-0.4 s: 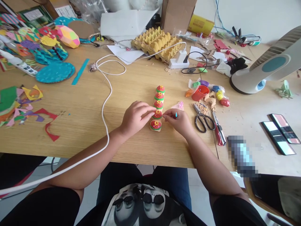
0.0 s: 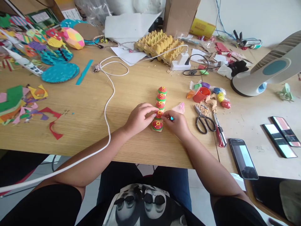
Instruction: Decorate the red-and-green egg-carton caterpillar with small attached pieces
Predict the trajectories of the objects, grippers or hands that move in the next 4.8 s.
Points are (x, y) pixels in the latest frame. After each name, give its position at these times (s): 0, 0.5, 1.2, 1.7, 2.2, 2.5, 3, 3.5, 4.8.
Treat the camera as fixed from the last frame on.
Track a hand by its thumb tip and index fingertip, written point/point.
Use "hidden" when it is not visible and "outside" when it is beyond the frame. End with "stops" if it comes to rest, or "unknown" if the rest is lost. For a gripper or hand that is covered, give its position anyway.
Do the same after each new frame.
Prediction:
blue plastic sculpting tool: (172, 118) (171, 117) (174, 115) (174, 114) (173, 114) (172, 115) (174, 114) (181, 113) (176, 122)
left hand: (155, 114)/(160, 110) (155, 114)/(160, 111) (151, 112)/(158, 110) (152, 113)/(160, 110) (152, 113)/(160, 110) (152, 113)/(159, 111) (151, 113)/(159, 110) (151, 112)/(158, 109) (161, 121)/(161, 117)
right hand: (161, 117)/(161, 118) (160, 117)/(161, 117) (160, 117)/(160, 111) (159, 115)/(160, 112) (160, 116)/(160, 112) (159, 116)/(160, 111) (160, 116)/(161, 110) (166, 110)/(168, 111) (160, 118)/(161, 123)

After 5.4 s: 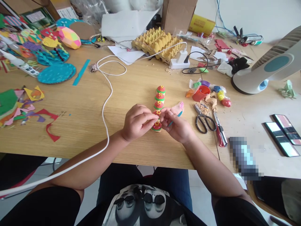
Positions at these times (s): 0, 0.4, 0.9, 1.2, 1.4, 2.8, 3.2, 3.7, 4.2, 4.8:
blue plastic sculpting tool: (175, 119) (175, 120) (174, 125) (178, 120) (180, 119) (179, 122) (179, 122) (186, 114) (178, 119) (178, 119)
left hand: (156, 118)/(157, 118) (159, 122)/(160, 121) (162, 123)/(164, 121) (159, 122)/(160, 120) (159, 121)/(159, 120) (158, 124)/(159, 123) (159, 126)/(160, 123) (157, 121)/(156, 121) (160, 124)/(160, 121) (159, 123)/(160, 121)
right hand: (168, 109)/(161, 113) (174, 106)/(166, 105) (174, 112)/(160, 104) (177, 109)/(164, 105) (166, 115)/(162, 115) (160, 124)/(159, 127) (159, 124)/(159, 128) (171, 113)/(170, 114) (159, 123)/(158, 125) (161, 120)/(161, 124)

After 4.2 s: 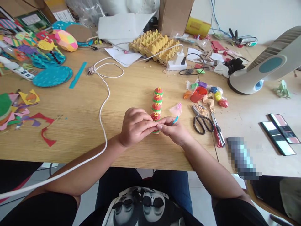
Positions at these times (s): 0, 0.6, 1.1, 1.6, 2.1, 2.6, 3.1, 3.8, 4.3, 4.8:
blue plastic sculpting tool: (175, 121) (176, 121) (177, 121) (180, 117) (181, 116) (182, 114) (183, 113) (181, 113) (180, 114) (175, 120)
left hand: (157, 126)/(158, 124) (157, 126)/(157, 123) (154, 125)/(155, 125) (151, 113)/(155, 113) (150, 111)/(151, 113) (149, 109)/(149, 111) (150, 110)/(150, 109) (148, 107)/(150, 108) (149, 108)/(150, 111) (156, 121)/(156, 122)
right hand: (156, 125)/(155, 127) (158, 123)/(158, 126) (159, 120)/(160, 123) (167, 113)/(165, 119) (170, 111)/(170, 120) (173, 107)/(172, 117) (169, 112)/(170, 115) (170, 110)/(168, 115) (169, 110)/(170, 120) (158, 118)/(159, 123)

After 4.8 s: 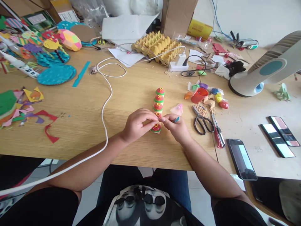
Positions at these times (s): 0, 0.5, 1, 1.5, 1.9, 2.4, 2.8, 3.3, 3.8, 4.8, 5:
blue plastic sculpting tool: (176, 120) (175, 123) (179, 118) (175, 120) (175, 120) (177, 117) (179, 117) (180, 116) stops
left hand: (158, 121)/(158, 121) (158, 123)/(158, 124) (157, 123)/(156, 125) (157, 123)/(157, 124) (158, 125)/(158, 126) (155, 119)/(157, 116) (156, 118)/(155, 118) (155, 116)/(155, 116) (152, 111)/(150, 114) (149, 107)/(149, 117) (150, 107)/(149, 118)
right hand: (160, 117)/(160, 123) (158, 119)/(160, 125) (163, 114)/(163, 119) (167, 118)/(164, 119) (159, 122)/(158, 124) (165, 115)/(167, 121) (165, 117)/(167, 121) (168, 114)/(169, 119) (171, 108)/(174, 119) (170, 111)/(170, 119) (169, 111)/(169, 120)

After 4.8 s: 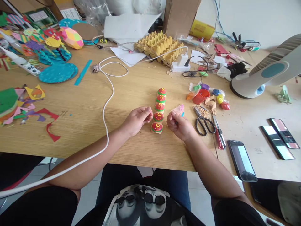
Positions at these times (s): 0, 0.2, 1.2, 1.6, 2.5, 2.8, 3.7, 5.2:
blue plastic sculpting tool: (182, 115) (182, 115) (178, 121) stops
left hand: (152, 107)/(151, 117) (152, 108)/(151, 118) (162, 125)/(161, 120) (162, 126)/(162, 123) (158, 125)/(160, 125) (157, 122)/(157, 122) (160, 124)/(160, 123) (158, 122)/(158, 123)
right hand: (172, 112)/(171, 120) (171, 112)/(171, 120) (162, 122)/(158, 125) (162, 123)/(161, 125) (160, 123)/(160, 125) (165, 117)/(166, 121) (162, 121)/(160, 124) (164, 117)/(164, 122)

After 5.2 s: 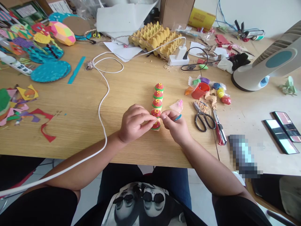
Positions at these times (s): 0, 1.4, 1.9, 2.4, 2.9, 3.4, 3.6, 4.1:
blue plastic sculpting tool: (178, 118) (183, 112) (184, 111) (184, 109) (182, 109) stops
left hand: (155, 119)/(155, 120) (150, 108)/(153, 108) (148, 106)/(149, 107) (148, 104)/(148, 106) (148, 103)/(149, 107) (148, 103)/(149, 108) (149, 105)/(149, 109) (149, 105)/(147, 110)
right hand: (161, 114)/(161, 118) (172, 106)/(172, 114) (170, 109)/(175, 113) (171, 104)/(170, 107) (171, 104)/(170, 113) (171, 106)/(169, 114) (169, 108)/(170, 114) (170, 105)/(171, 113)

